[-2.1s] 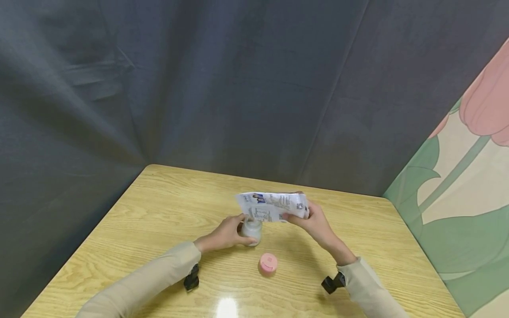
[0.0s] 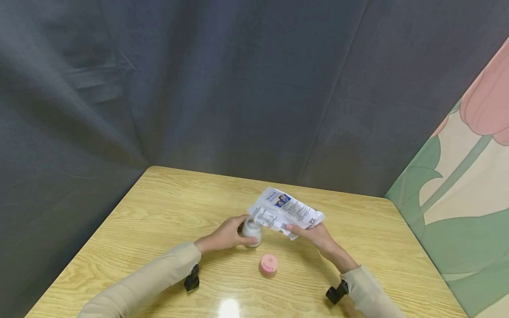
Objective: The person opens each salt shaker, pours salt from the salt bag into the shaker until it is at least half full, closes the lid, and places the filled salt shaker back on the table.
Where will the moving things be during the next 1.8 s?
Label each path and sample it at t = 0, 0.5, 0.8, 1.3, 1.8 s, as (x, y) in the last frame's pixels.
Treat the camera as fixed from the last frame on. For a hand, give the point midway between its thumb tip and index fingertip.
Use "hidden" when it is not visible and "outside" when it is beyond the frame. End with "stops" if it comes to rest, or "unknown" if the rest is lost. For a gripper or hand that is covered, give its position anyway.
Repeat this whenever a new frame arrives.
left hand: (263, 231) (264, 230) (263, 229) (263, 223) (271, 219)

